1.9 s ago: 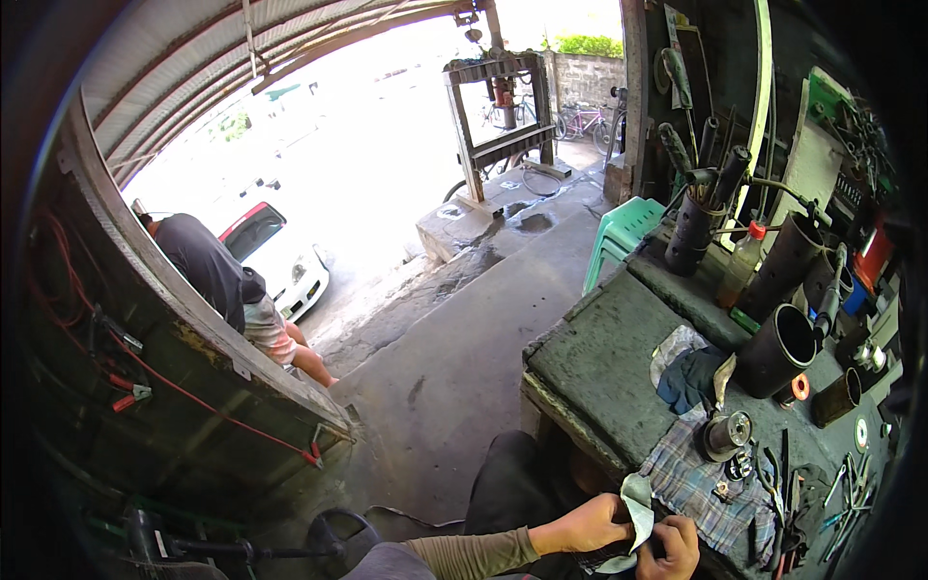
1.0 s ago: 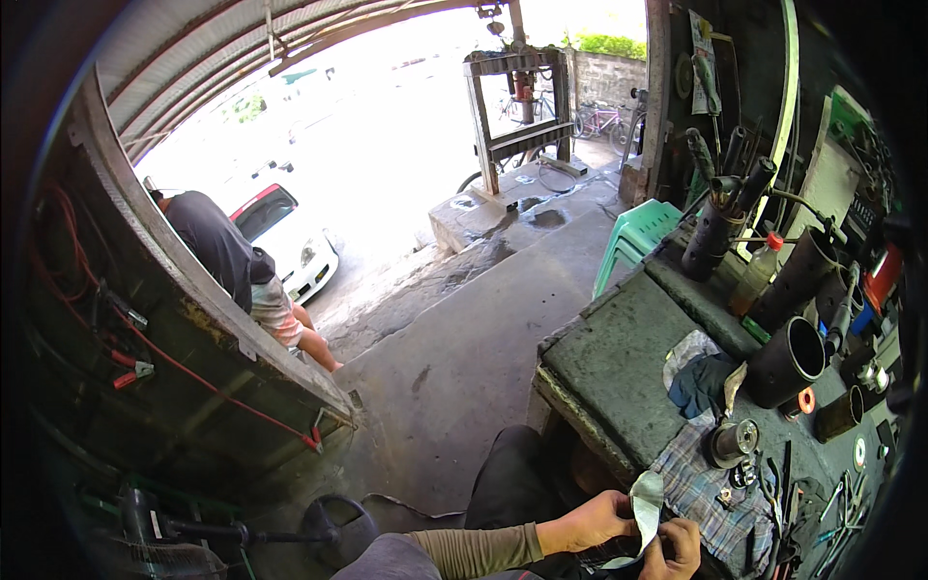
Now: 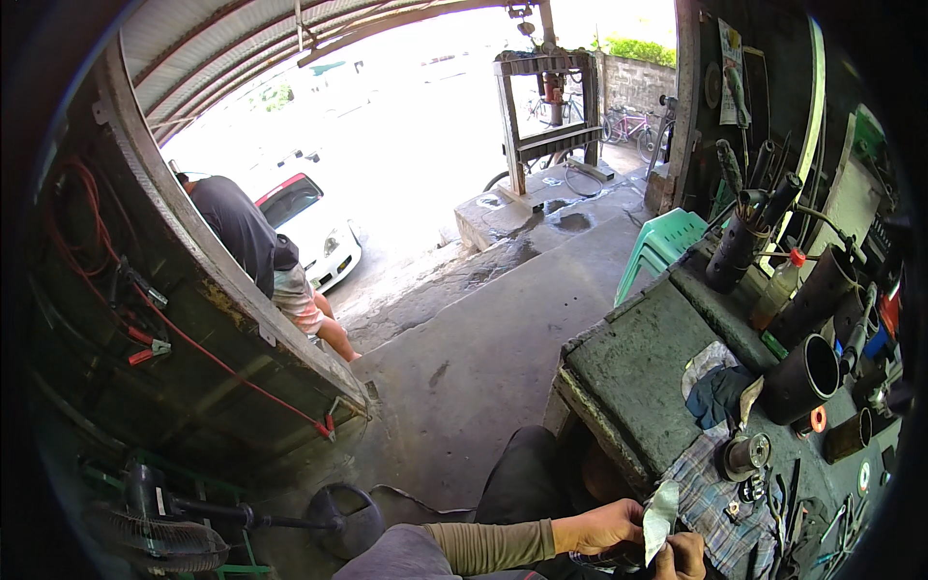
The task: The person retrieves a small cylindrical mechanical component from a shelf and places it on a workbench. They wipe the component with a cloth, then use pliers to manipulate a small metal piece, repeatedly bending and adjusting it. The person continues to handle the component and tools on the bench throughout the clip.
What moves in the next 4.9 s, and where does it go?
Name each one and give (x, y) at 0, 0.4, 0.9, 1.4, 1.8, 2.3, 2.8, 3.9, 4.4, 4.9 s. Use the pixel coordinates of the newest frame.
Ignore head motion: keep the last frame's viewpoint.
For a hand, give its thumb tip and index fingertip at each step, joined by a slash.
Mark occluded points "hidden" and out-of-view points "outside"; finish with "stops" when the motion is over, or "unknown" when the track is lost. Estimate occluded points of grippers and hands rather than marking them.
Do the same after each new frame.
navy plaid cloth with pale backing: (660, 518) (660, 516) (662, 518) (658, 514) (658, 515) (660, 518) (659, 515) (659, 521) (661, 518) (636, 518)

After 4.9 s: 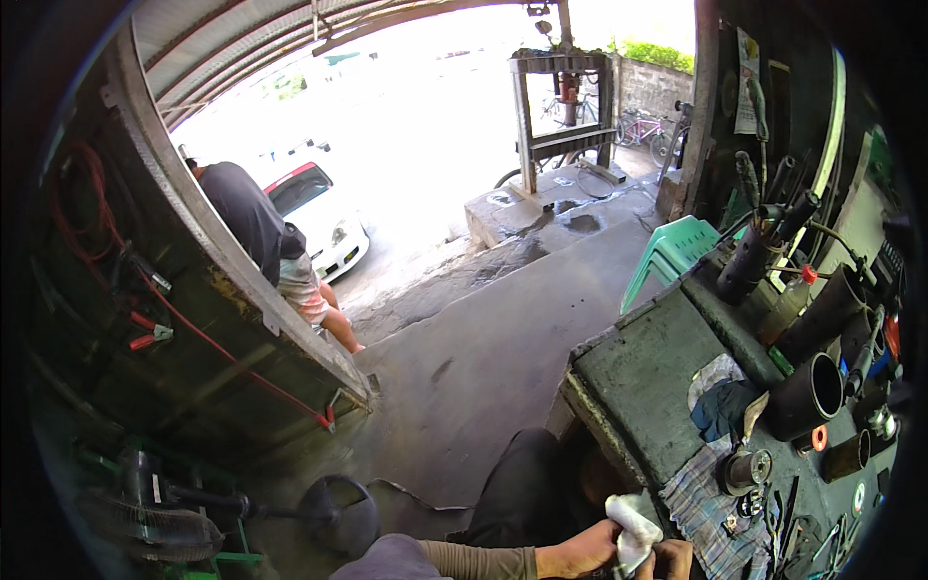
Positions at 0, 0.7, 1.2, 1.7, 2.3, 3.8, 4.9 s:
navy plaid cloth with pale backing: (634, 528) (648, 515) (651, 507) (658, 512) (654, 517) (639, 521) (620, 512)
left hand: (635, 544)/(653, 533) (648, 535)/(662, 523) (656, 536)/(668, 522) (655, 532)/(670, 525) (652, 533)/(663, 521) (645, 538)/(661, 523) (637, 517)/(649, 518)
right hand: (648, 552)/(654, 546) (662, 551)/(672, 538) (657, 548)/(670, 529) (661, 544)/(668, 542) (659, 544)/(665, 538) (653, 551)/(662, 540) (639, 549)/(649, 543)

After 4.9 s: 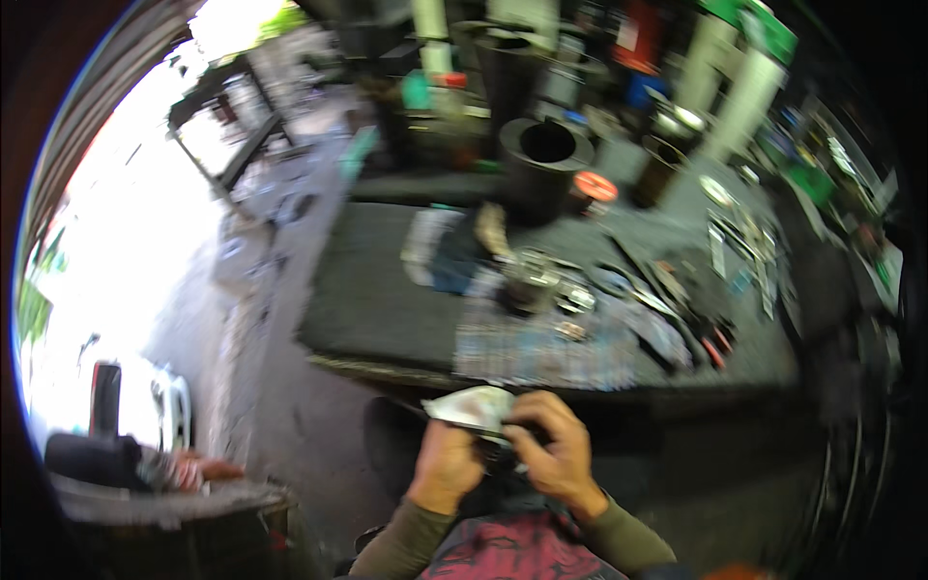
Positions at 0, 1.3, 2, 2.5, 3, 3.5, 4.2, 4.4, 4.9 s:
navy plaid cloth with pale backing: (473, 410) (405, 316) stops
small metal plunger pin: hidden hidden (614, 364) (571, 344) (575, 331) (573, 334) (569, 348) stops
left hand: (482, 406)/(496, 396) (590, 347)/(589, 330) (567, 332)/(566, 322) (564, 348)/(564, 336) (567, 345)/(565, 334) (567, 356)/(570, 342) (566, 356)/(568, 339) stops
right hand: (513, 429)/(515, 417) (606, 422)/(613, 405) (614, 374)/(615, 358) (579, 349)/(577, 333) (579, 283)/(579, 275) (569, 275)/(565, 263) (599, 351)/(596, 338) (603, 353)/(600, 341) (576, 350)/(573, 335)

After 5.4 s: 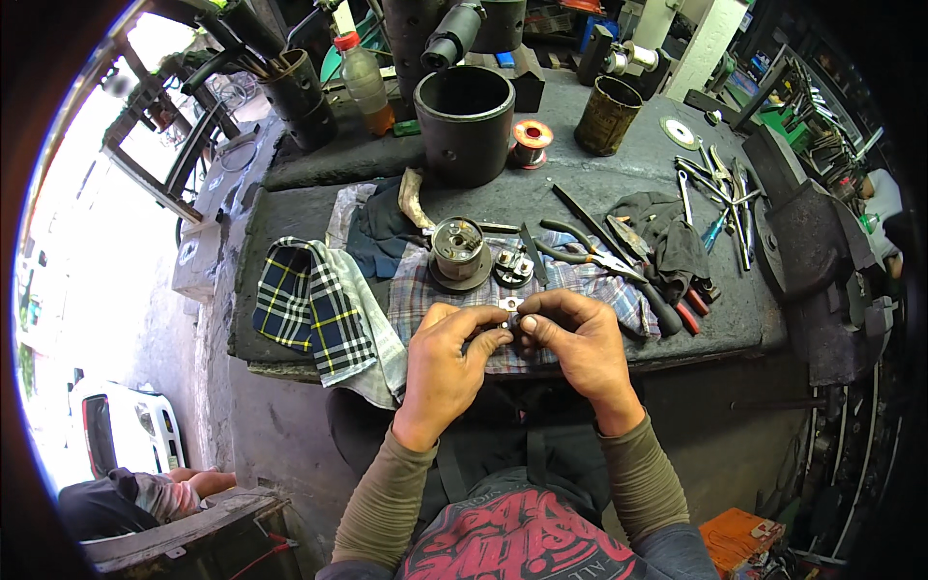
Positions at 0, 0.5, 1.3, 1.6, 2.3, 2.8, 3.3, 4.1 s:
small flat metal contact plate: (510, 303) (510, 303) (507, 312) (505, 316) (501, 322) (506, 326) (509, 329) (505, 334)
right hand: (525, 321)/(518, 308) (544, 324)/(538, 311) (528, 314)/(531, 297) (522, 333)/(513, 314) (523, 333)/(518, 316) (545, 325)/(543, 308) (552, 336)/(550, 317) (513, 335)/(518, 329)

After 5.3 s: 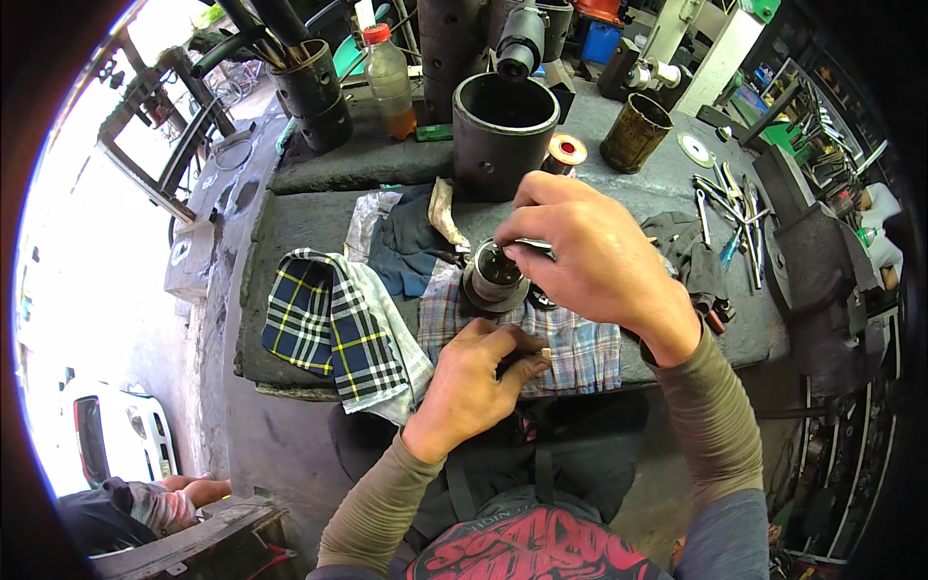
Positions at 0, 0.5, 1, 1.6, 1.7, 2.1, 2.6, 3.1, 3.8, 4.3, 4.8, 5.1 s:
small flat metal contact plate: (545, 355) (539, 356) (523, 356) hidden hidden hidden hidden hidden hidden hidden hidden hidden
left hand: (537, 363)/(533, 347) (526, 364)/(530, 345) (504, 362)/(517, 345) (495, 356)/(497, 344) (502, 355)/(499, 344) (499, 357)/(502, 342) (505, 354)/(508, 343) (502, 356)/(503, 344) (508, 360)/(509, 341) (516, 367)/(515, 347) stops
right hand: (522, 250)/(519, 243) (504, 253)/(504, 245) (466, 238)/(456, 234) (545, 296)/(550, 279) (559, 345)/(568, 328) (539, 377)/(536, 349) (555, 373)/(544, 355) (544, 342)/(543, 323) (544, 359)/(543, 344) (546, 365)/(545, 350) stops

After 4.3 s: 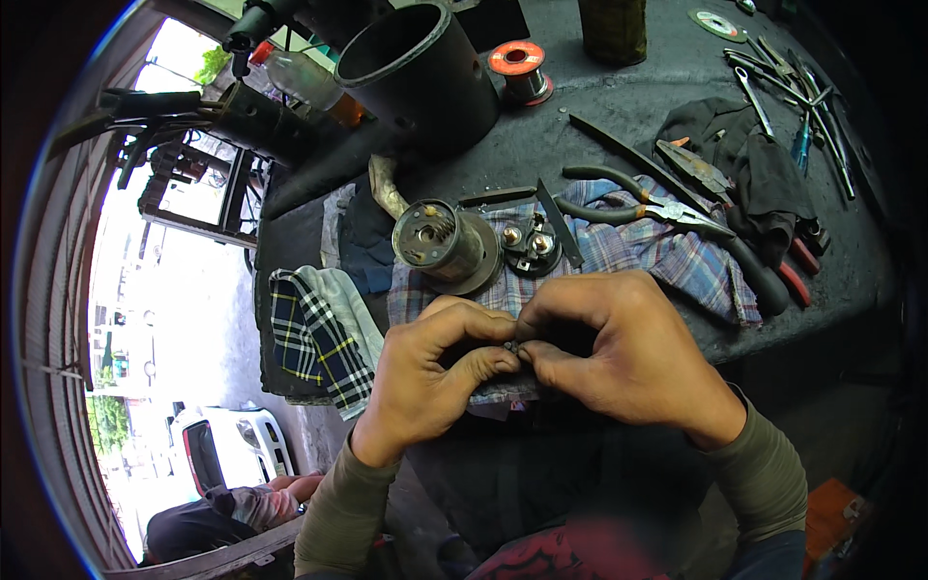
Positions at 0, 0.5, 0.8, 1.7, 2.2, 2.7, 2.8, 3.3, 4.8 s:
long-nose pliers with dark handles: (648, 210) (648, 210) (648, 210) (648, 210) (648, 210) (648, 210) (648, 210) (622, 167) (552, 364)
left hand: (511, 358)/(507, 332) (512, 361)/(509, 335) (514, 363)/(509, 335) (518, 354)/(512, 324) (509, 359)/(506, 337) (510, 353)/(507, 337) (509, 348)/(508, 332) (509, 345)/(506, 329) (517, 348)/(523, 311)
right hand: (540, 355)/(537, 335) (547, 358)/(543, 338) (548, 358)/(544, 338) (545, 358)/(549, 336) (539, 360)/(543, 333) (765, 261)/(772, 239) (718, 249)/(725, 224) (627, 174)/(620, 140) (557, 383)/(528, 342)

